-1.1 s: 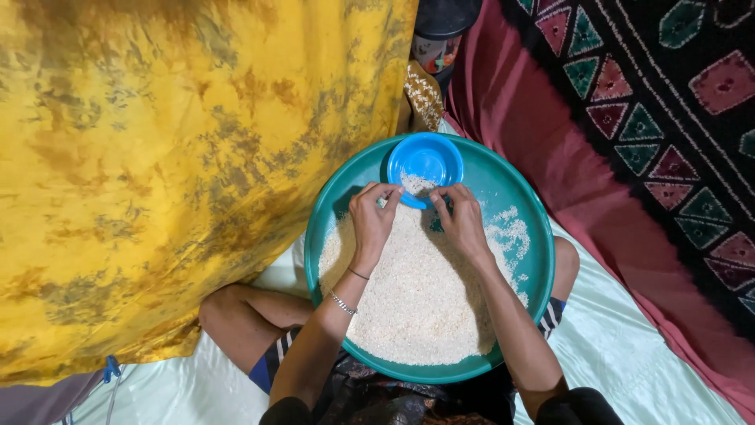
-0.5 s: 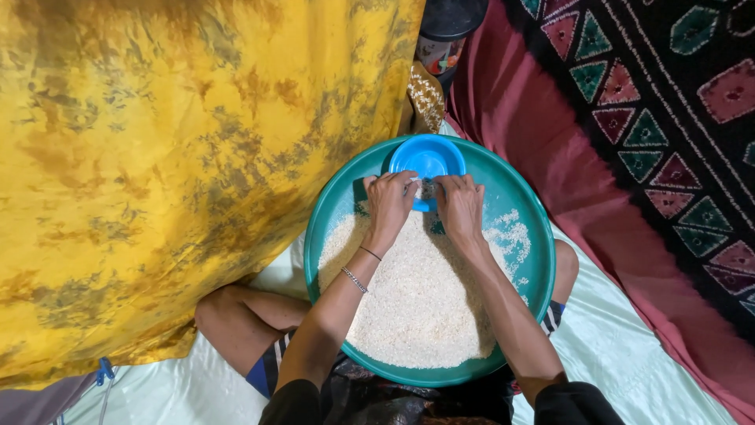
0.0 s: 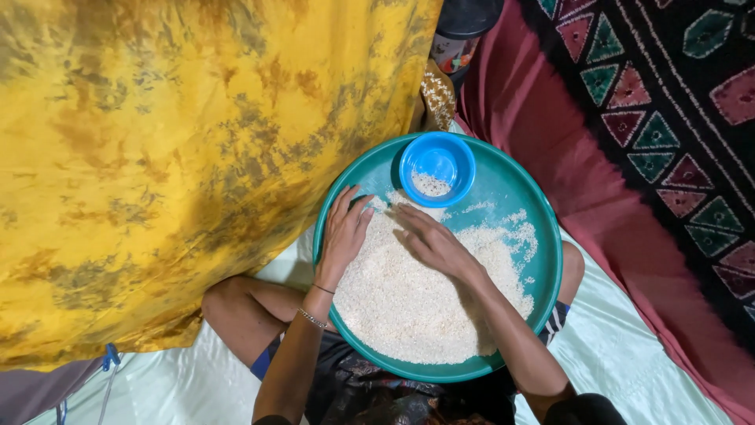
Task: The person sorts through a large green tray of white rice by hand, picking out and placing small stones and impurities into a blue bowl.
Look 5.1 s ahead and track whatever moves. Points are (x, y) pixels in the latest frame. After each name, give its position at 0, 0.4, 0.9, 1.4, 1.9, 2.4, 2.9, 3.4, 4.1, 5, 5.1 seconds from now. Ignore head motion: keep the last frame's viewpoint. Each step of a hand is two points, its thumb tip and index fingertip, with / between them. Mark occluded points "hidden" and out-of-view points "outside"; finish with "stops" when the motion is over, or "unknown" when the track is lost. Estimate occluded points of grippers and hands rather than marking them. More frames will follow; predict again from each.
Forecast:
left hand: (372, 209)/(373, 196) (379, 226)/(379, 206) (389, 238)/(398, 226) (426, 252)/(432, 246) (406, 270)/(410, 264) (377, 257)/(382, 250) (367, 245)/(369, 231) (352, 251)/(358, 242) (361, 240)/(363, 238) (435, 181)/(436, 181) (433, 186)/(435, 178)
right hand: (398, 231)/(389, 217) (385, 227)/(377, 214) (406, 243)/(400, 235) (441, 259)/(434, 251) (455, 260)/(444, 247) (451, 250)/(445, 252) (425, 239)/(416, 228) (398, 254)/(398, 253) (410, 237)/(410, 236) (453, 176)/(453, 182) (451, 180)/(452, 182)

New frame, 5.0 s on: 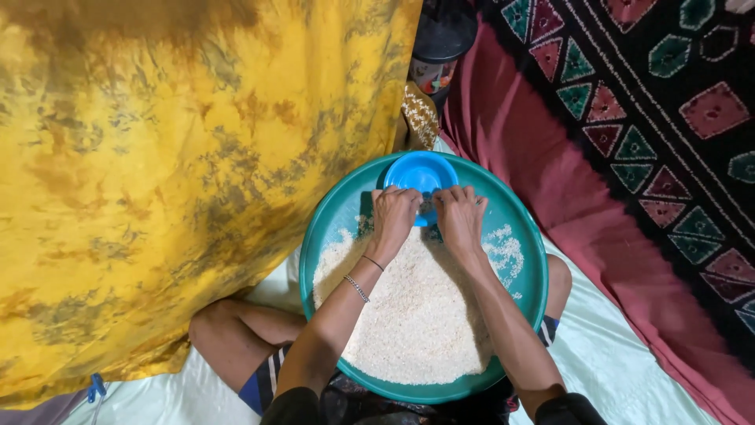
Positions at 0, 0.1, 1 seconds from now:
left hand: (419, 200)/(420, 200) (418, 204)/(419, 197) (364, 238)/(368, 234)
right hand: (436, 195)/(437, 201) (435, 198)/(436, 201) (396, 245)/(384, 238)

